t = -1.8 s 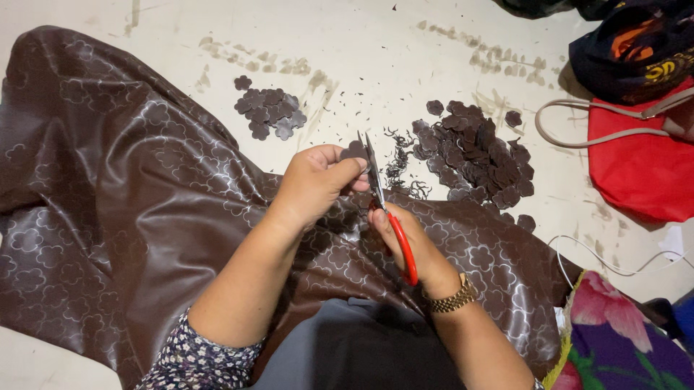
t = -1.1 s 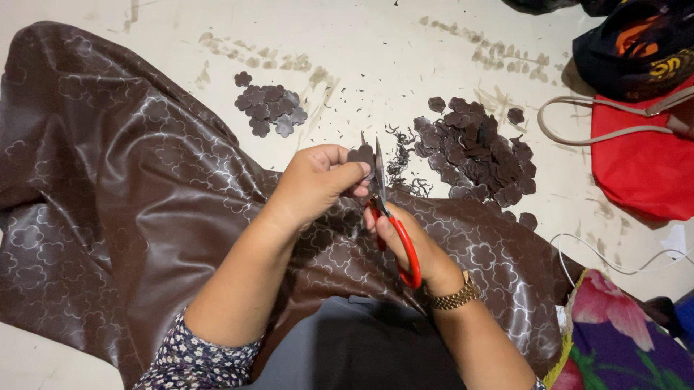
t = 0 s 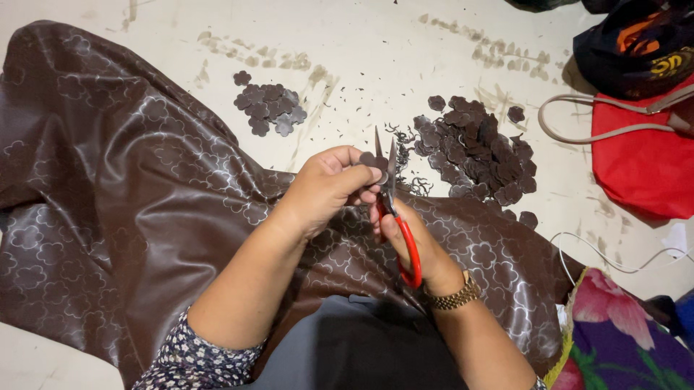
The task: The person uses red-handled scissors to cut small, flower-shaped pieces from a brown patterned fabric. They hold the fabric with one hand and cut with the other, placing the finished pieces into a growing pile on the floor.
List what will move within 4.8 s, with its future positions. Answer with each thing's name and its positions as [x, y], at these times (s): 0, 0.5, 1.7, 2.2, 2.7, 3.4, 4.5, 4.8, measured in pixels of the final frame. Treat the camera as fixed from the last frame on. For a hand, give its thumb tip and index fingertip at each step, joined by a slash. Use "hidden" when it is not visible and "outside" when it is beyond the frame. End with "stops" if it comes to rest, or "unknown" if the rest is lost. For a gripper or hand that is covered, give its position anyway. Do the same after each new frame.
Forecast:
red-handled scissors: [390, 206] [393, 202] [385, 203] [383, 203] [383, 201] [413, 188] [510, 180] [475, 178]
brown flower-shaped fabric piece: [373, 168] [374, 168] [356, 161] [351, 158] [347, 155] [355, 158] hidden hidden
left hand: [376, 170]/[376, 173] [374, 166]/[365, 176] [360, 161]/[360, 161] [356, 158]/[355, 162] [352, 158]/[352, 158] [350, 164]/[358, 170] [368, 189]/[360, 151] [374, 218]/[371, 183]
right hand: [387, 218]/[369, 215] [387, 207]/[377, 223] [377, 209]/[382, 230] [375, 208]/[383, 233] [374, 206]/[380, 231] [407, 188]/[400, 219] [525, 170]/[485, 193] [482, 169]/[455, 195]

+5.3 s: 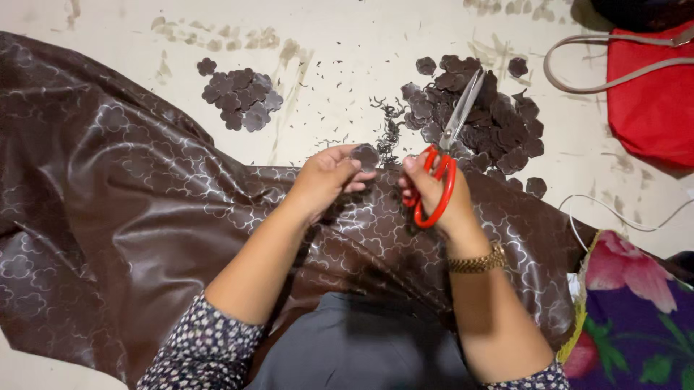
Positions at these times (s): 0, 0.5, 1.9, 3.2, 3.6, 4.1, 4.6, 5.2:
red-handled scissors: [445, 148] [454, 132] [502, 112] [488, 146] [477, 143] [401, 164] [396, 166] [403, 161]
brown flower-shaped fabric piece: [364, 157] [393, 139] [409, 127] [400, 143] [399, 136] [364, 103] [371, 107] [378, 104]
left hand: [357, 161]/[363, 148] [383, 148]/[394, 123] [397, 127]/[402, 129] [372, 131]/[376, 111] [389, 136]/[392, 135] [366, 115]/[357, 112] [370, 116]/[360, 126] [378, 111]/[369, 120]
right hand: [409, 161]/[411, 176] [404, 146]/[421, 148] [431, 131]/[451, 128] [421, 154]/[440, 152] [417, 152]/[432, 150] [369, 191]/[378, 180] [383, 179]/[372, 183] [391, 174]/[379, 183]

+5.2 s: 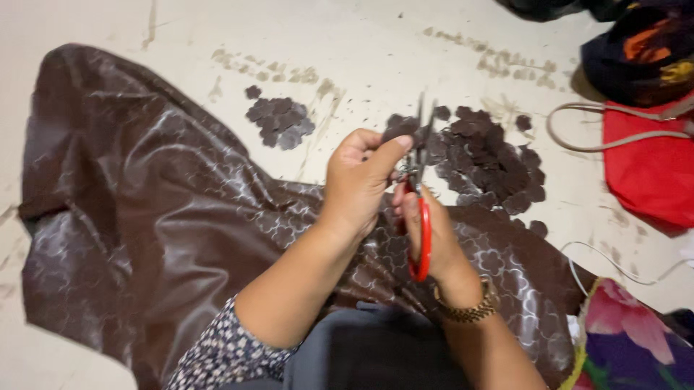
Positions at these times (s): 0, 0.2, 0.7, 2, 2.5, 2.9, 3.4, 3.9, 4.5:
red-handled scissors: [419, 186] [425, 185] [421, 189] [413, 189] [410, 192] [405, 191] [405, 196] stops
brown flower-shaped fabric piece: [403, 133] [409, 131] [407, 135] [395, 135] [387, 132] [380, 131] [384, 140] stops
left hand: [403, 138]/[394, 146] [410, 140]/[397, 147] [409, 141]/[395, 151] [396, 144]/[385, 153] [388, 141]/[375, 144] [382, 139]/[369, 140] [384, 148]/[373, 143] stops
right hand: [408, 195]/[394, 205] [415, 193]/[401, 203] [416, 201]/[393, 195] [410, 201]/[393, 215] [402, 202]/[393, 217] [400, 201]/[393, 220] [404, 213]/[389, 221] [401, 218]/[387, 223] [400, 210]/[393, 221]

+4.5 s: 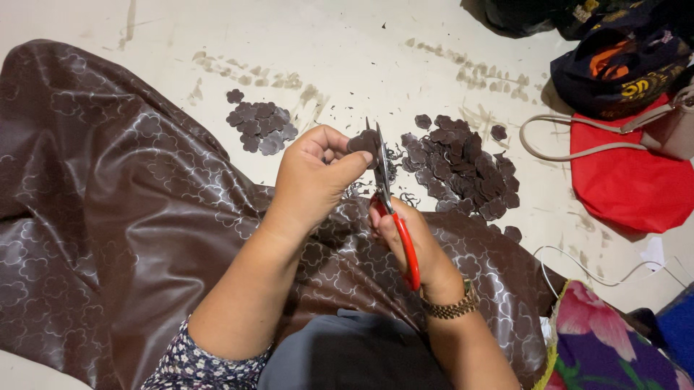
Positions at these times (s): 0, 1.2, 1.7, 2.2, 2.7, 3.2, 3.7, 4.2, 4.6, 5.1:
red-handled scissors: [387, 203] [392, 201] [398, 200] [393, 201] [393, 202] [399, 203] [398, 201] [395, 201] [392, 201] [398, 193]
brown flower-shaped fabric piece: [364, 148] [376, 156] [387, 160] [382, 161] [383, 166] [387, 169] [385, 166] [377, 163] [370, 158] [367, 155]
left hand: [366, 154]/[356, 153] [380, 160]/[375, 155] [381, 160]/[385, 167] [344, 142]/[368, 159] [382, 162]/[380, 171] [385, 164]/[384, 173] [383, 163]/[385, 167] [374, 160]/[376, 160] [368, 154]/[370, 156] [373, 161]/[374, 155]
right hand: [382, 215]/[376, 226] [388, 222]/[369, 217] [399, 216]/[372, 215] [400, 221]/[365, 215] [400, 226]/[364, 213] [400, 219]/[370, 208] [398, 213]/[377, 220] [393, 212]/[378, 226] [389, 209]/[379, 228] [391, 202]/[380, 217]

